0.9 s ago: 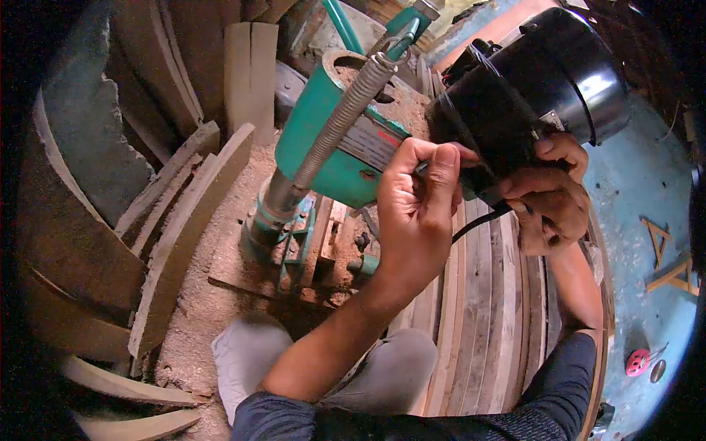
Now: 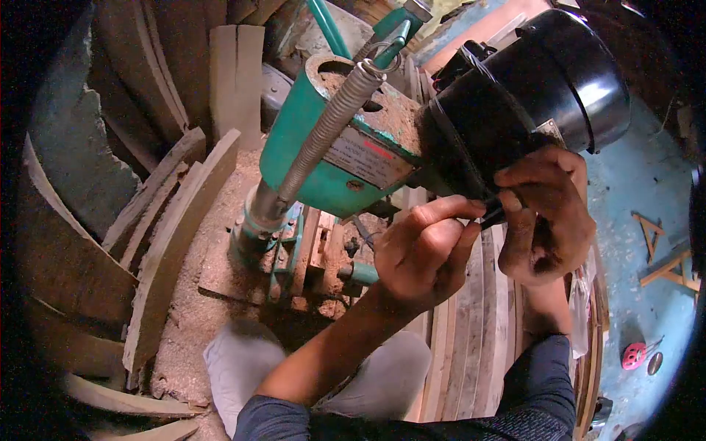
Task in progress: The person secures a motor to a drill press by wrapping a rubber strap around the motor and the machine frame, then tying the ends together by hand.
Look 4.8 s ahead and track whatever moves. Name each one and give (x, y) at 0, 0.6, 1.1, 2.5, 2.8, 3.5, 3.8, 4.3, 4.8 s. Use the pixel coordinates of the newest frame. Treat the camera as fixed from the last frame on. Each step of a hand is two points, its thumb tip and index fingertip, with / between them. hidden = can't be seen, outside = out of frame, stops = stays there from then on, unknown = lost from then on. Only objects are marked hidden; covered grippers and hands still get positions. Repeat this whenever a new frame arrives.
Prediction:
black rubber strap: (481, 185) (484, 184) (473, 160) (487, 165) (493, 165) (490, 156) (492, 154) (490, 165) (500, 162)
left hand: (473, 219)/(456, 226) (484, 229)/(471, 227) (489, 233)/(487, 230) (506, 229)/(497, 226) (511, 235)/(498, 221) (500, 172)/(461, 137) (491, 180)/(470, 170) (482, 174)/(473, 163) (492, 175)/(487, 145)
right hand: (520, 195)/(512, 197) (520, 166)/(521, 165) (502, 165)/(507, 154) (522, 240)/(515, 197) (503, 220)/(500, 198) (508, 216)/(504, 196) (506, 215)/(507, 204) (514, 196)/(514, 183) (515, 186)/(525, 165)

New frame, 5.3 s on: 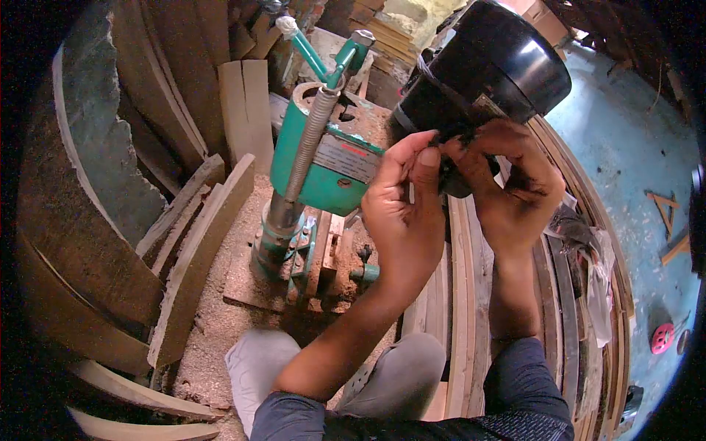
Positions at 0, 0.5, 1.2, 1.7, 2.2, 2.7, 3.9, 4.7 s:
left hand: (434, 151)/(431, 134) (429, 153)/(420, 131) (440, 155)/(437, 143) (445, 152)/(428, 118) (441, 149)/(431, 138) (438, 158)/(431, 146) (438, 151)/(432, 141) (437, 156)/(432, 148)
right hand: (461, 147)/(474, 140) (468, 144)/(461, 129) (472, 144)/(446, 127) (474, 136)/(443, 83) (468, 145)/(451, 132) (464, 138)/(459, 130) (482, 150)/(462, 109) (460, 143)/(465, 138)

